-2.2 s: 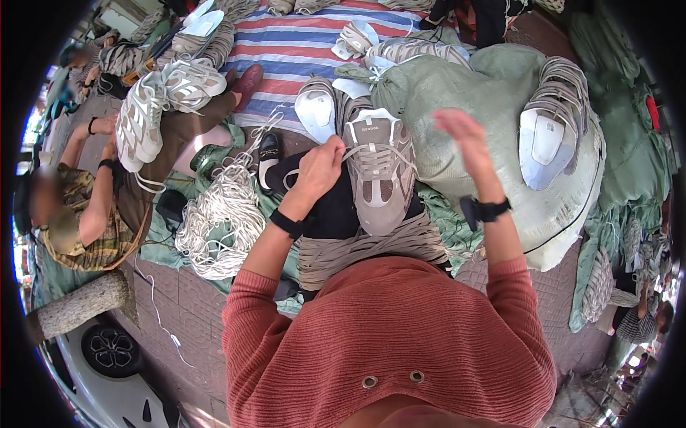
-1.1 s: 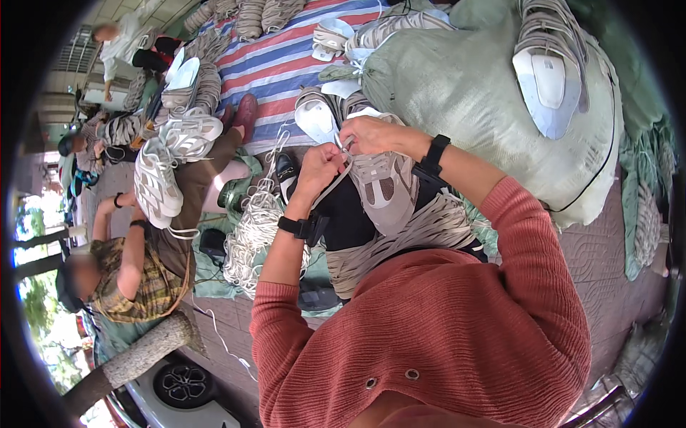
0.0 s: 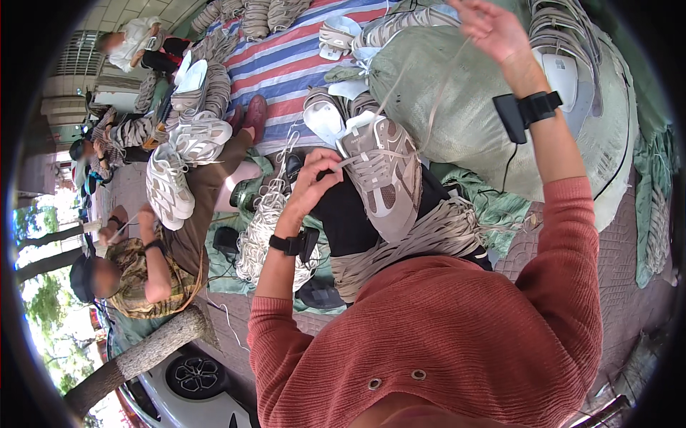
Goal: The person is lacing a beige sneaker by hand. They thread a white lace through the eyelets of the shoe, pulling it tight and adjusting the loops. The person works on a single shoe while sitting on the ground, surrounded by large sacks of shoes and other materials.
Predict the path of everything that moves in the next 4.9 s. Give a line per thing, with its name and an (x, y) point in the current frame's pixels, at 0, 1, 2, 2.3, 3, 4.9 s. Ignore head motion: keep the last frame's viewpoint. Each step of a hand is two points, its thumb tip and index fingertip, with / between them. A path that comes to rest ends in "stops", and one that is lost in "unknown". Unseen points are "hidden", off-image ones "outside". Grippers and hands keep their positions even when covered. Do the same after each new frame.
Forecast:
flat beige shoelace: (372, 166) (374, 168) (382, 163) (372, 162) (381, 167) (324, 153)
left hand: (340, 178)/(339, 176) (348, 168)/(344, 164) (366, 144)/(364, 140) (247, 179)/(252, 177) (371, 146)/(366, 141) (151, 200)/(153, 192)
right hand: (480, 1)/(473, 1) (331, 140)/(345, 127) (430, 116)/(423, 118) (392, 131)/(388, 128) (395, 141)/(395, 149) (345, 172)/(345, 171)

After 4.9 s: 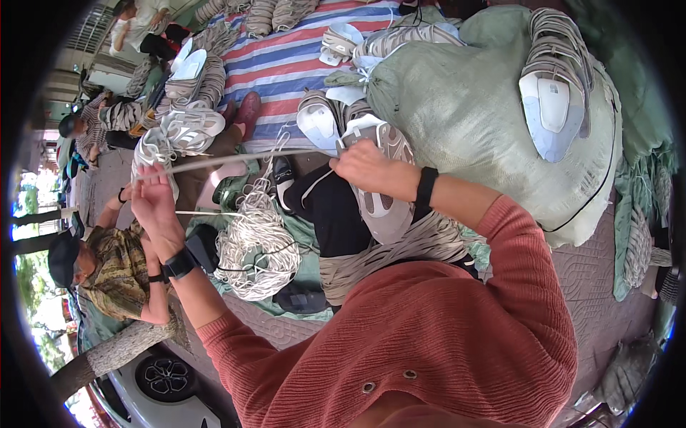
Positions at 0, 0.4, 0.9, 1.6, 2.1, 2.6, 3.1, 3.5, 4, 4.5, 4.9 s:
flat beige shoelace: (322, 153) (372, 164) (380, 162) (376, 169) (375, 174) (372, 164) (373, 163) (371, 161) (369, 167) stops
left hand: (140, 180)/(144, 171) (230, 229)/(230, 222) (339, 159)/(339, 160) (344, 162)/(345, 165) (348, 165)/(345, 170) (332, 171)/(330, 163) (346, 155)/(343, 147) (352, 131)/(351, 133) (315, 149)/(310, 147) (376, 150)/(378, 142) (342, 126)/(346, 124)
right hand: (343, 173)/(343, 172) (496, 99)/(485, 93) (527, 105)/(519, 100) (360, 148)/(352, 146) (355, 156)/(350, 148) (395, 101)/(390, 102) (493, 92)/(486, 94) (396, 140)/(398, 147) (393, 151)/(397, 164) (395, 152)/(398, 156) (390, 145)/(382, 138)

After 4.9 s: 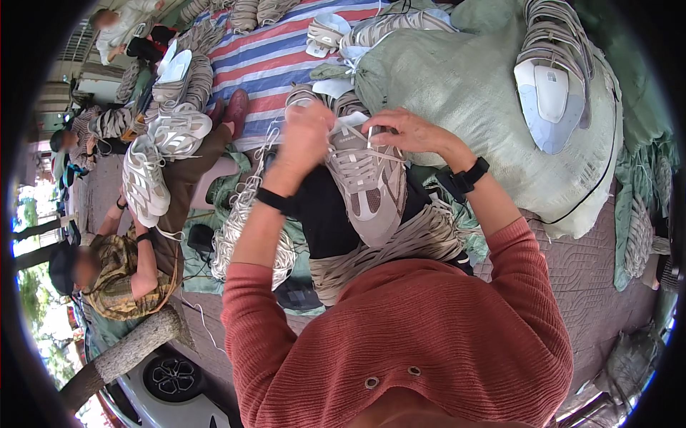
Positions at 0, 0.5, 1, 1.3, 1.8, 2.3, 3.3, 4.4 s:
flat beige shoelace: (358, 167) (357, 163) (356, 165) (356, 162) (327, 141) (357, 153) (358, 161) (363, 168)
left hand: (323, 124)/(328, 121) (199, 136)/(196, 136) (228, 123)/(234, 128) (212, 127)/(218, 133) (201, 114)/(210, 110) (250, 190)/(251, 182) (330, 179)/(330, 177) (327, 153)/(323, 154)
right hand: (375, 141)/(367, 133) (370, 141)/(363, 136) (366, 147)/(366, 146) (373, 134)/(372, 133) (330, 148)/(337, 141) (359, 217)/(363, 215) (465, 35)/(452, 32) (344, 147)/(335, 143)

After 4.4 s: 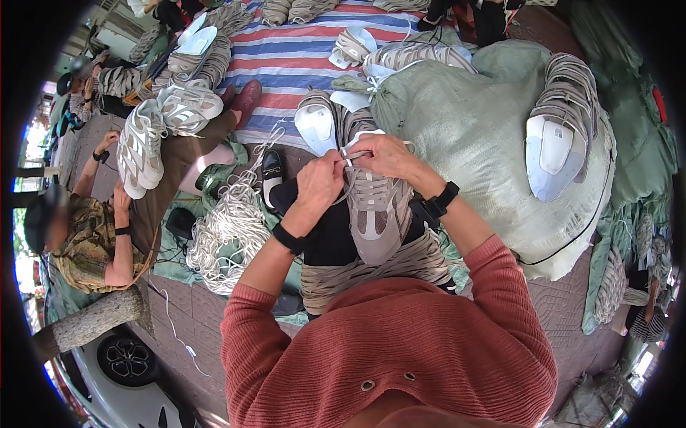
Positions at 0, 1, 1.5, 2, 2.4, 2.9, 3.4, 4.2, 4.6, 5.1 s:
beige sneaker upper: (378, 200) (381, 193) (388, 201) (387, 203) (388, 202) (405, 209) (395, 204) (378, 197) (377, 197) (385, 200)
left hand: (340, 163)/(335, 163) (342, 164)/(342, 160) (373, 186)/(376, 178) (372, 157)/(372, 153) (376, 159)/(380, 151) (374, 155)/(379, 149) (355, 142)/(357, 136) (336, 176)/(339, 155) (344, 170)/(345, 164) (344, 161)/(344, 152)
right hand: (358, 161)/(350, 155) (443, 125)/(437, 129) (393, 158)/(400, 166) (400, 160)/(397, 173) (398, 164)/(397, 177) (400, 162)/(397, 169) (376, 162)/(372, 144) (395, 168)/(388, 161) (378, 161)/(381, 166) (374, 162)/(373, 150)

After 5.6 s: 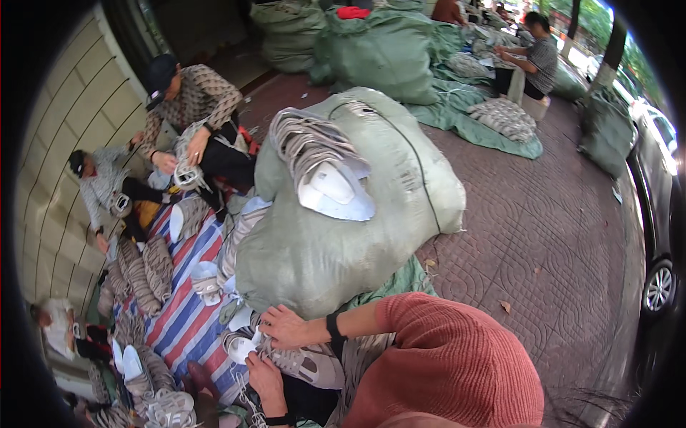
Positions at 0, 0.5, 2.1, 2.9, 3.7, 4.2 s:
right hand: (273, 341)/(263, 329) (274, 339)/(273, 332) (277, 325)/(273, 322) (274, 333)/(275, 324) (291, 334)/(279, 332) (281, 329)/(277, 329)

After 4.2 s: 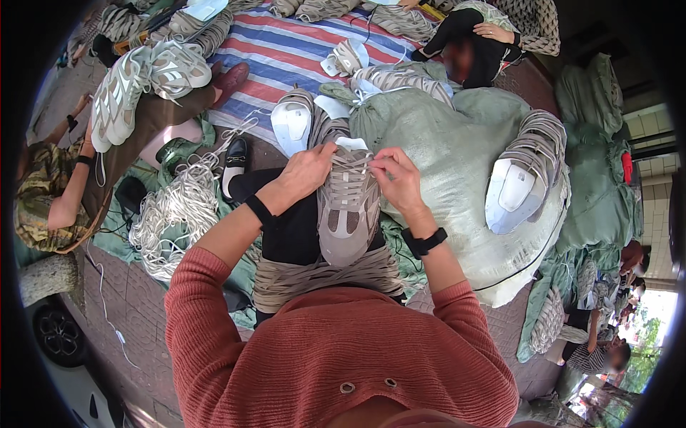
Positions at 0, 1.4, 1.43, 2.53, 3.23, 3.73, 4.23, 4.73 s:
beige sneaker upper: (348, 203) (346, 203) (346, 203) (415, 167) (451, 208) (350, 197) hidden hidden
beige sneaker upper: hidden hidden hidden (361, 211) (295, 110) (267, 111) (352, 193) (346, 186)
flat beige shoelace: (348, 180) (346, 179) (346, 179) (434, 154) (478, 204) (355, 184) hidden hidden
left hand: (325, 163)/(331, 149) (323, 159)/(328, 148) (323, 159)/(328, 148) (329, 207)/(331, 179) (260, 107)/(271, 106) (237, 119)/(255, 109) (349, 169)/(319, 132) (313, 218)/(318, 221)
right hand: (373, 170)/(373, 166) (370, 159)/(370, 154) (370, 159)/(370, 153) (441, 144)/(431, 134) (475, 151)/(467, 134) (361, 128)/(352, 126) (388, 121)/(370, 118) (362, 124)/(353, 116)

